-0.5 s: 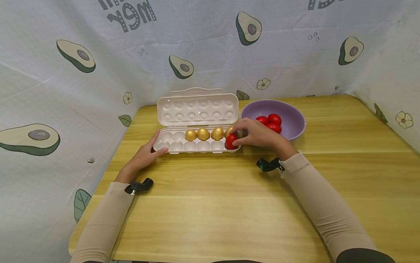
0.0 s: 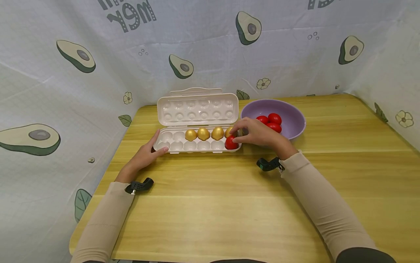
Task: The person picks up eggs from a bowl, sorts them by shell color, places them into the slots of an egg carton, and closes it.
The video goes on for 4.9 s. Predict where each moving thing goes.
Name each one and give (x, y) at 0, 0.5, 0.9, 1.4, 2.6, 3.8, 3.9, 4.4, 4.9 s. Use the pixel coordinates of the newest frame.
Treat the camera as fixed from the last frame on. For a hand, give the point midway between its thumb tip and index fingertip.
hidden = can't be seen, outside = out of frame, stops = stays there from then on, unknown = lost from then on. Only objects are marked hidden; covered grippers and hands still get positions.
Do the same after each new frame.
right hand: (240, 139) (240, 135) (244, 125) (256, 116) (274, 111) (279, 119) (279, 119) (278, 121) (277, 124)

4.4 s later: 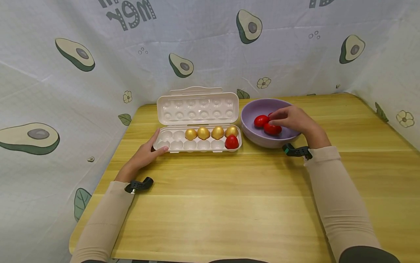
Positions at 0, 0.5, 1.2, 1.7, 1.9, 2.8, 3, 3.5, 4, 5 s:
red egg: (272, 129) (272, 129) (272, 129) (271, 128) (271, 128) (271, 128) (271, 127) (271, 126) (271, 124) (267, 121)

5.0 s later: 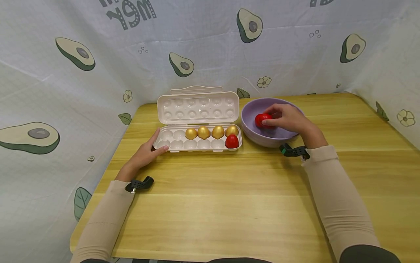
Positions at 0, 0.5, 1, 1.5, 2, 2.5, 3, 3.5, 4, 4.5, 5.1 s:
red egg: (267, 121) (261, 118) (253, 117) (244, 117) (236, 122) (230, 124) (226, 128) (224, 132) (223, 135) (221, 137) (218, 143)
right hand: (272, 118) (266, 117) (259, 116) (251, 115) (242, 119) (238, 122) (234, 126) (232, 130) (231, 133) stops

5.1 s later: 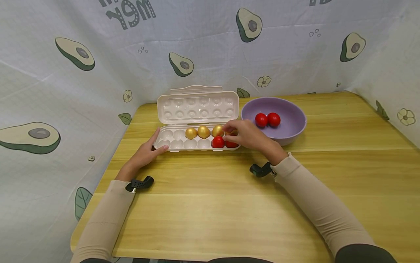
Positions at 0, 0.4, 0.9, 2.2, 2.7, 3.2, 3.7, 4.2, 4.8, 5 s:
right hand: (231, 135) (231, 135) (233, 129) (256, 112) (264, 110) (265, 112) (265, 114) (266, 114) (264, 119) (262, 120)

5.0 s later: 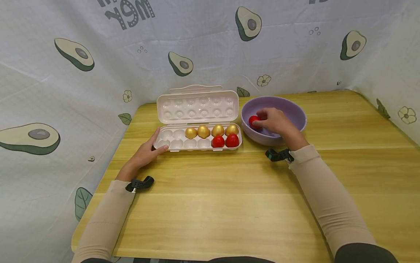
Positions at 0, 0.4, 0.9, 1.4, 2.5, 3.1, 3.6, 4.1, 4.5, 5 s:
red egg: (255, 122) (253, 123) (254, 124) (254, 125) (254, 123) (253, 120) (252, 116) (252, 115) (252, 113) (248, 111)
right hand: (262, 120) (262, 122) (262, 125) (262, 126) (261, 125) (260, 121) (258, 116) (258, 115) (258, 112) (254, 111)

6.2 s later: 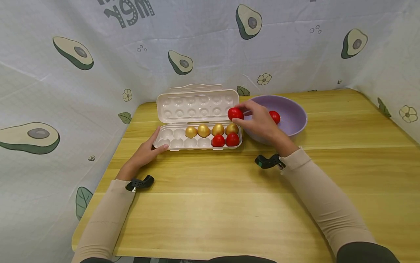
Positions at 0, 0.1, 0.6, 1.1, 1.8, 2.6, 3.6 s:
red egg: (236, 114) (235, 114) (227, 117) (218, 123) (209, 130) (205, 135) (205, 138)
right hand: (242, 114) (241, 114) (233, 116) (224, 123) (215, 130) (211, 134) (211, 138)

